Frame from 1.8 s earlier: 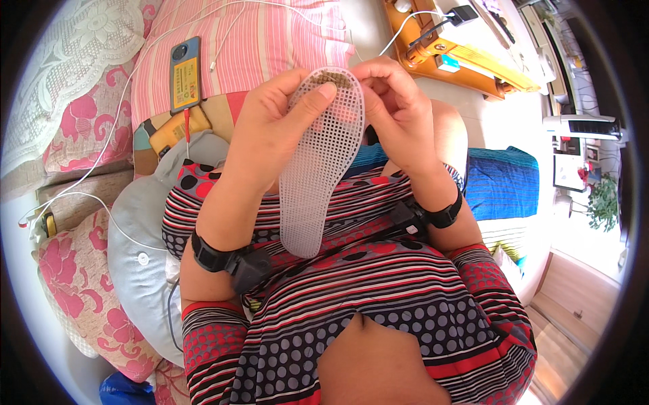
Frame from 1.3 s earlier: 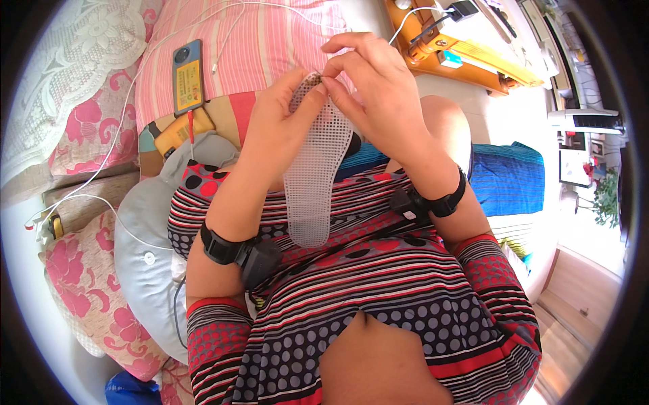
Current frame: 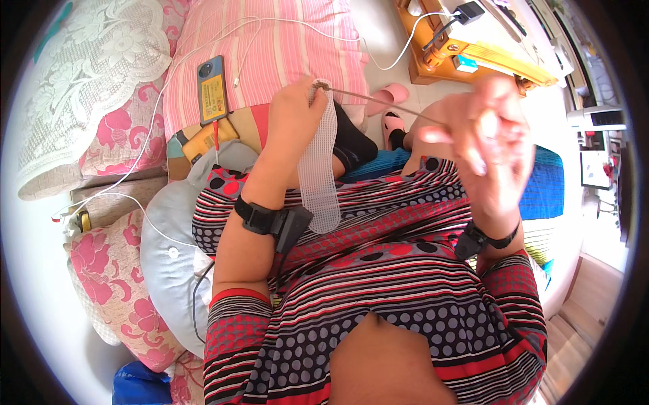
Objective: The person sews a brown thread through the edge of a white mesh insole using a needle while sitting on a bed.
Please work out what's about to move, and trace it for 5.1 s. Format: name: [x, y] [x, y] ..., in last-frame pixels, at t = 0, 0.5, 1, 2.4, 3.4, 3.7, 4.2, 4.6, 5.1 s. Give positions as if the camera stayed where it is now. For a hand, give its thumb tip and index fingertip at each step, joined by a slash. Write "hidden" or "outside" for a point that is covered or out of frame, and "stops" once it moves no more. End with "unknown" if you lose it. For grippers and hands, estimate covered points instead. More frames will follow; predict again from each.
white mesh insole: [317, 158] [342, 179] [341, 190] [354, 173] [337, 166] [336, 166] [347, 167] [351, 169] [344, 158]
needle with brown thread: [396, 107] [404, 113] [381, 121] [402, 95] [357, 100] [362, 111] [367, 134] [374, 88] [395, 83]
left hand: [325, 93]/[318, 91] [353, 128]/[360, 122] [364, 136]/[367, 137] [366, 129]/[362, 122] [344, 105]/[340, 104] [342, 101]/[338, 99] [338, 103]/[349, 98] [351, 108]/[359, 106] [339, 96]/[348, 94]
right hand: [493, 122]/[472, 104] [443, 105]/[437, 91] [395, 132]/[392, 127] [385, 66]/[408, 67] [360, 116]/[374, 113] [363, 136]/[377, 133] [374, 109]/[368, 90] [392, 84]/[394, 83] [432, 69]/[424, 71]

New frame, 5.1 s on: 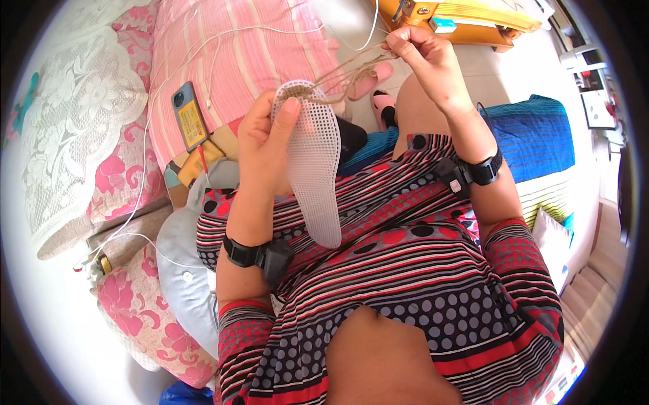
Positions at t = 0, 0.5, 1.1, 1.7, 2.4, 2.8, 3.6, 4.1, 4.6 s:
white mesh insole: [312, 162] [293, 157] [273, 149] [256, 143] [286, 149] [284, 145] [277, 142] [286, 153] [272, 152]
needle with brown thread: [355, 67] [366, 53] [421, 43] [437, 83] [296, 86] [349, 60] [291, 163] [345, 98] [393, 105]
left hand: [291, 101]/[302, 94] [266, 91]/[276, 92] [243, 99]/[236, 102] [223, 93]/[210, 88] [266, 98]/[264, 90] [265, 91]/[256, 84] [242, 88]/[251, 88] [252, 92]/[253, 95] [220, 93]/[223, 85]
right hand: [391, 42]/[384, 45] [457, 28]/[429, 16] unknown

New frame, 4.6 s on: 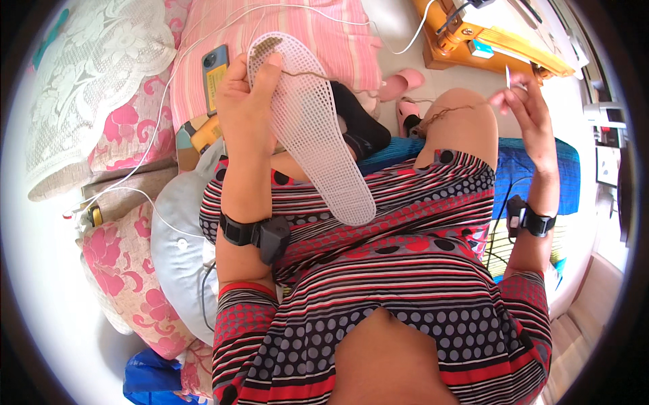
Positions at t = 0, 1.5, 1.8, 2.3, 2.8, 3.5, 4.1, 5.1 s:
white mesh insole: [309, 130] [337, 144] [341, 145] [348, 154] [352, 151] [332, 164] [358, 160] [313, 133]
needle with brown thread: [431, 113] [337, 76] [350, 74] [367, 80] [381, 90] [428, 81] [360, 84] [429, 66]
left hand: [270, 57]/[274, 50] [333, 86]/[327, 68] [341, 93]/[340, 75] [355, 112]/[357, 101] [363, 134]/[369, 118] [335, 126]/[345, 91] [364, 110]/[368, 91] [277, 63]/[282, 45]
right hand: [506, 94]/[500, 84] [347, 83]/[346, 70] [352, 82]/[357, 66] [370, 68]/[349, 72] [417, 44]/[395, 48] [553, 119]/[550, 110] [372, 83]/[377, 71] [572, 122]/[564, 108]

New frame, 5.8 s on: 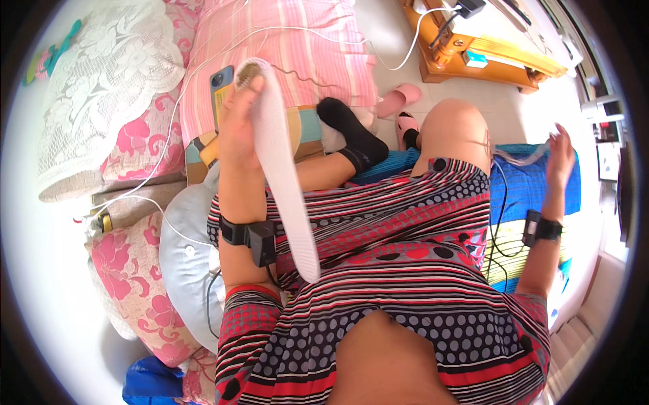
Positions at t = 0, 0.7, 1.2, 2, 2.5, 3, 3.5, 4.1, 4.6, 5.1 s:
white mesh insole: [278, 162] [316, 168] [323, 173] [332, 178] stops
needle with brown thread: [436, 119] [353, 90] [369, 102] [357, 95] [363, 101] hidden hidden hidden hidden hidden
left hand: [252, 82]/[264, 62] [303, 101]/[315, 82] [305, 102]/[322, 91] [325, 102]/[334, 102] [316, 96]/[327, 99] [320, 99]/[331, 102] [318, 97]/[329, 100] [315, 96]/[330, 98] stops
right hand: [562, 134]/[558, 124] [370, 69]/[365, 82] [372, 81]/[371, 93] [342, 103]/[343, 98] [362, 85]/[355, 76] [352, 95]/[347, 87] [349, 99]/[344, 91] stops

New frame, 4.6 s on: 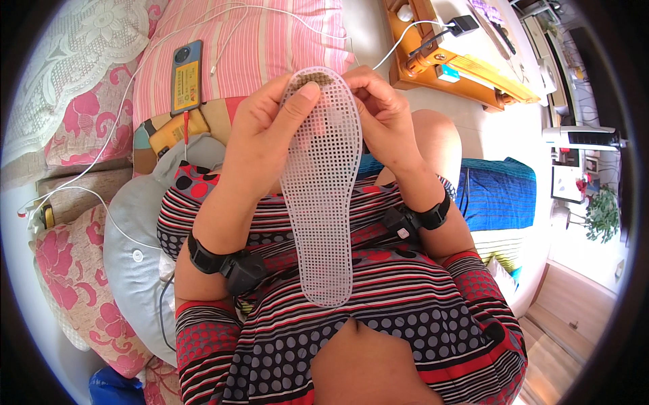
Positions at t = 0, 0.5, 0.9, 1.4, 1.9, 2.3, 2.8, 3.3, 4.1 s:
white mesh insole: [318, 184] [319, 185] [319, 185] [320, 185] [321, 186] [315, 188] [297, 183] [277, 156] [230, 132]
needle with brown thread: hidden hidden hidden hidden hidden [327, 85] [298, 90] [369, 101] [442, 92]
left hand: [313, 88]/[327, 92] [313, 88]/[328, 91] [311, 87]/[327, 90] [314, 89]/[330, 91] [314, 88]/[330, 92] [317, 93]/[328, 96] [308, 98]/[308, 102] [275, 82]/[264, 83] [211, 67]/[203, 72]
right hand: [338, 99]/[334, 90] [338, 99]/[334, 89] [337, 100]/[333, 90] [337, 99]/[333, 88] [337, 98]/[332, 88] [332, 86]/[331, 72] [318, 102]/[311, 90] [445, 87]/[434, 88] [578, 198]/[577, 193]

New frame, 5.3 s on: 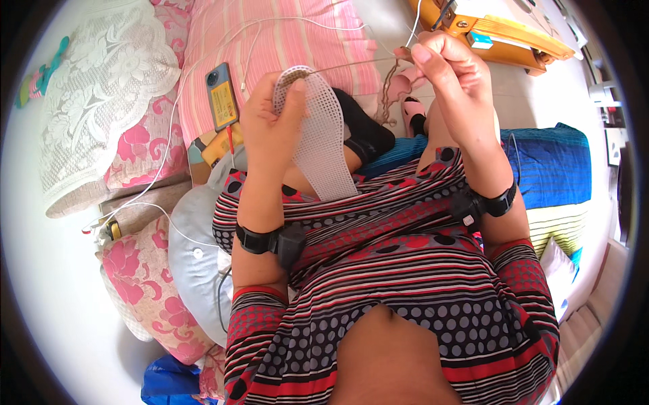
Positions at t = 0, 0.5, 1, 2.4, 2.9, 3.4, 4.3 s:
white mesh insole: [317, 140] [311, 131] [310, 149] [325, 159] [332, 161] [356, 168] [228, 179]
needle with brown thread: [387, 63] [342, 133] [328, 161] [334, 126] [344, 127] [362, 123] [436, 81]
left hand: [302, 82]/[302, 83] [272, 77]/[279, 77] [291, 85]/[293, 84] [324, 105]/[318, 93] [334, 109]/[330, 96] [356, 121]/[356, 110] [197, 104]/[211, 88]
right hand: [413, 53]/[416, 73] [371, 174]/[383, 171] [354, 204]/[361, 194] [346, 115]/[344, 97] [346, 101]/[345, 86] [364, 79]/[353, 89] [579, 134]/[577, 133]

